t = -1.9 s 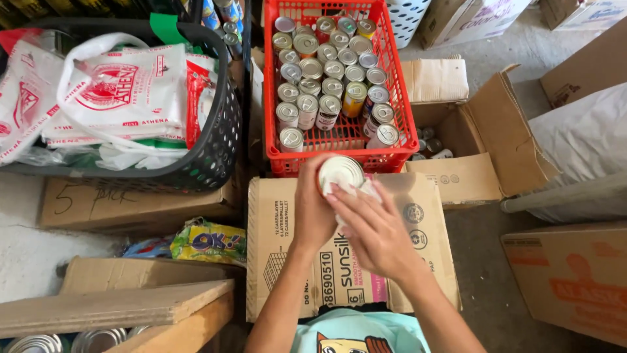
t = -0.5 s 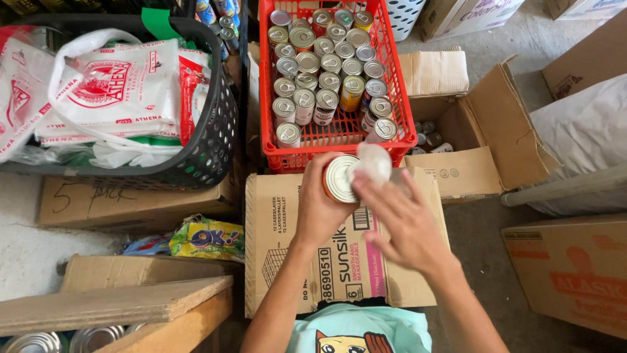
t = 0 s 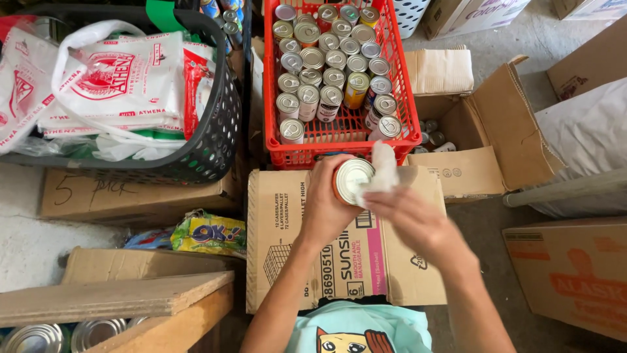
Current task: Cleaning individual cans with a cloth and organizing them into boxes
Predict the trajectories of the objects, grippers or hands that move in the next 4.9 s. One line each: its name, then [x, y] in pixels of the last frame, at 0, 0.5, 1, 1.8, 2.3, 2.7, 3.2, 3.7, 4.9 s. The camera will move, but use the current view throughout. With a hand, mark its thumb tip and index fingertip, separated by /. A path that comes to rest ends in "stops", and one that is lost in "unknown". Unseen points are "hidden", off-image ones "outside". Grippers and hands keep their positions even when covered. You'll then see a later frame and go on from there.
white wiping cloth: [380, 172] [365, 181] [349, 196] [378, 173] [390, 168] [368, 173] [375, 165] [369, 189] [357, 186]
left hand: [365, 198]/[352, 158] [365, 203]/[355, 162] [363, 200]/[352, 161] [370, 194]/[370, 162] [372, 197]/[350, 160] [334, 173]/[345, 164] [347, 178]/[360, 165] [328, 165]/[359, 155] [338, 171]/[346, 153]
right hand: [384, 210]/[366, 201] [368, 195]/[357, 190] [345, 220]/[335, 202] [382, 173]/[375, 172] [393, 183]/[383, 175] [354, 215]/[351, 186] [375, 189]/[366, 165] [378, 202]/[356, 194] [362, 195]/[357, 187]

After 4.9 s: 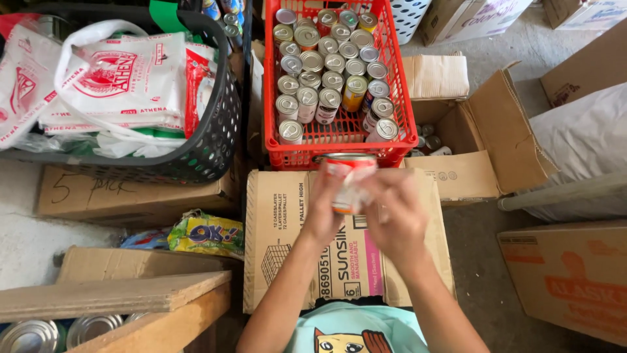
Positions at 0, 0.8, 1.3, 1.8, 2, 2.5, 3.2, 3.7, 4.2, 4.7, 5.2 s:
orange-labeled can: [349, 181] [340, 179] [338, 173] [343, 173] [352, 175] [342, 174] [352, 173] [347, 180] [331, 167] [349, 171] [344, 170]
white wiping cloth: [357, 186] [362, 179] [331, 199] [354, 191] [364, 173] [348, 205] [362, 192] [354, 209] [359, 207] [386, 175] [370, 174]
left hand: [337, 171]/[346, 154] [336, 169]/[343, 153] [316, 163]/[335, 155] [334, 161]/[333, 147] [328, 158]/[351, 152] [342, 170]/[344, 153] [350, 170]/[358, 153] [335, 168]/[348, 149] [300, 150]/[335, 148] [328, 164]/[348, 161] [318, 159]/[344, 156]
right hand: [362, 195]/[357, 187] [367, 187]/[361, 178] [344, 204]/[333, 203] [363, 192]/[354, 189] [372, 178]/[366, 178] [364, 198]/[356, 201] [365, 195]/[361, 190] [358, 213]/[356, 207] [363, 208]/[361, 193] [379, 175]/[381, 169] [372, 182]/[366, 173]

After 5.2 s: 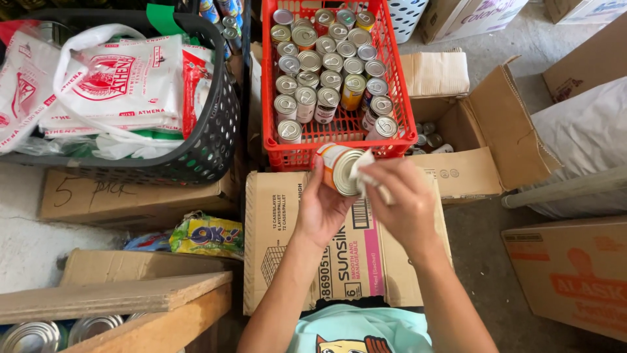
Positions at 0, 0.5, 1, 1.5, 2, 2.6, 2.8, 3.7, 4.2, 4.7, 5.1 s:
orange-labeled can: [342, 168] [345, 170] [346, 167] [345, 165] [345, 167] [350, 103] [345, 109] stops
white wiping cloth: [365, 171] [369, 168] [354, 182] [341, 191] [347, 194] [382, 204] [385, 203] [401, 195] [454, 157] [451, 180] [449, 197]
open cardboard box of cans: [458, 133] [458, 133] [458, 133] [458, 133] [458, 133] [458, 133] [458, 133] [458, 133] [458, 133] [431, 131] [450, 114]
left hand: [315, 157]/[341, 154] [318, 154]/[344, 155] [318, 156]/[344, 156] [316, 155]/[342, 152] [323, 160]/[345, 160] [355, 121]/[347, 83] [339, 121]/[341, 82] [374, 143]/[374, 124] [366, 159]/[370, 135] [342, 156]/[354, 141] [363, 158]/[368, 133]
right hand: [368, 178]/[361, 170] [371, 174]/[364, 171] [361, 181]/[353, 181] [352, 191]/[345, 192] [354, 193]/[349, 190] [381, 205]/[382, 198] [383, 204]/[384, 196] [398, 196]/[399, 188] [458, 157]/[455, 145] [414, 164]/[416, 166] [438, 144]/[442, 153]

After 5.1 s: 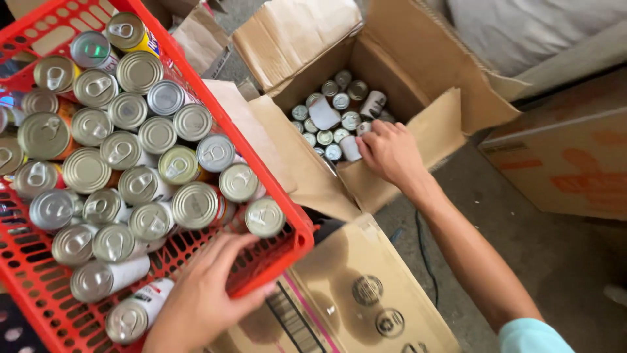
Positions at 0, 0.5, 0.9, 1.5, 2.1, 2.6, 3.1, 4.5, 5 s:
white wiping cloth: [407, 188] [414, 199] [408, 192] [400, 182] hidden hidden [446, 225] outside outside
unlabeled silver can: hidden [395, 204] [395, 204] [395, 204] [395, 204] [407, 198] [419, 191] outside [323, 349]
open cardboard box of cans: [351, 106] [369, 132] [370, 131] [376, 139] stops
left hand: [269, 289]/[255, 239] [271, 295]/[260, 251] [275, 294]/[264, 250] [274, 292]/[250, 265] outside outside outside outside outside/[241, 350]
right hand: [360, 141]/[370, 146] [396, 200]/[423, 187] [396, 190]/[417, 177] [398, 186]/[404, 162] [386, 165]/[390, 150] [368, 174]/[380, 153] [453, 216]/[439, 179] outside outside/[330, 332]

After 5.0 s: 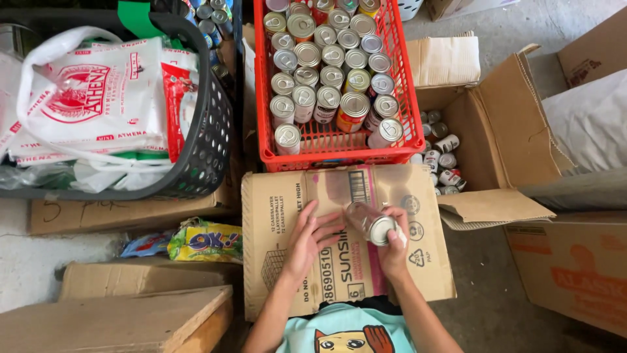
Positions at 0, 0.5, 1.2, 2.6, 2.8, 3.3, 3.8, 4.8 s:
white wiping cloth: [399, 235] [388, 223] [369, 197] [379, 178] [373, 193] [385, 182] [358, 194] [351, 191]
unlabeled silver can: [370, 224] [360, 213] [343, 197] [343, 181] [337, 184] [343, 184] [365, 215] [340, 161]
left hand: [312, 215]/[315, 200] [321, 203]/[342, 196] [330, 181]/[328, 190] [329, 166]/[323, 166] [324, 167]/[320, 166] [336, 172]/[324, 164] [343, 189]/[356, 166] [336, 145]/[339, 136]
right hand: [393, 229]/[385, 211] [371, 222]/[377, 204] [360, 210]/[356, 209] [374, 185]/[367, 191] [366, 202]/[361, 206] [374, 200]/[368, 204] [362, 196]/[357, 193] [358, 186]/[358, 177]

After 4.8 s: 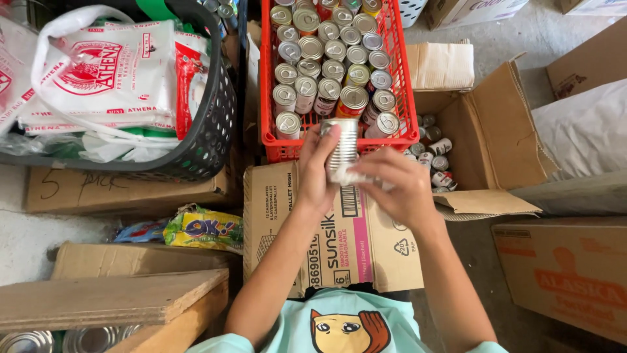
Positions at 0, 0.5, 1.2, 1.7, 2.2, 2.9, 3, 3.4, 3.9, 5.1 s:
white wiping cloth: [351, 176] [361, 146] [348, 171] [363, 150] [344, 195] [349, 190] [351, 183] [356, 174] [366, 152] [337, 188]
unlabeled silver can: [340, 149] [357, 167] [350, 166] [353, 171] [349, 164] [350, 166] [352, 167] [357, 166] [355, 172] [346, 168]
left hand: [338, 132]/[340, 125] [349, 143]/[368, 134] [332, 140]/[363, 145] [345, 149]/[351, 143] [344, 149]/[350, 137] [346, 152]/[355, 146] [346, 153]/[351, 147] [346, 145]/[366, 143] [344, 152]/[358, 152] [327, 147]/[356, 149]
right hand: [357, 172]/[358, 163] [372, 158]/[367, 151] [373, 168]/[364, 170] [382, 155]/[371, 155] [361, 190]/[356, 185] [366, 184]/[359, 185] [375, 176]/[368, 178] [372, 171]/[374, 171] [380, 155]/[376, 158] [348, 185]/[351, 183]

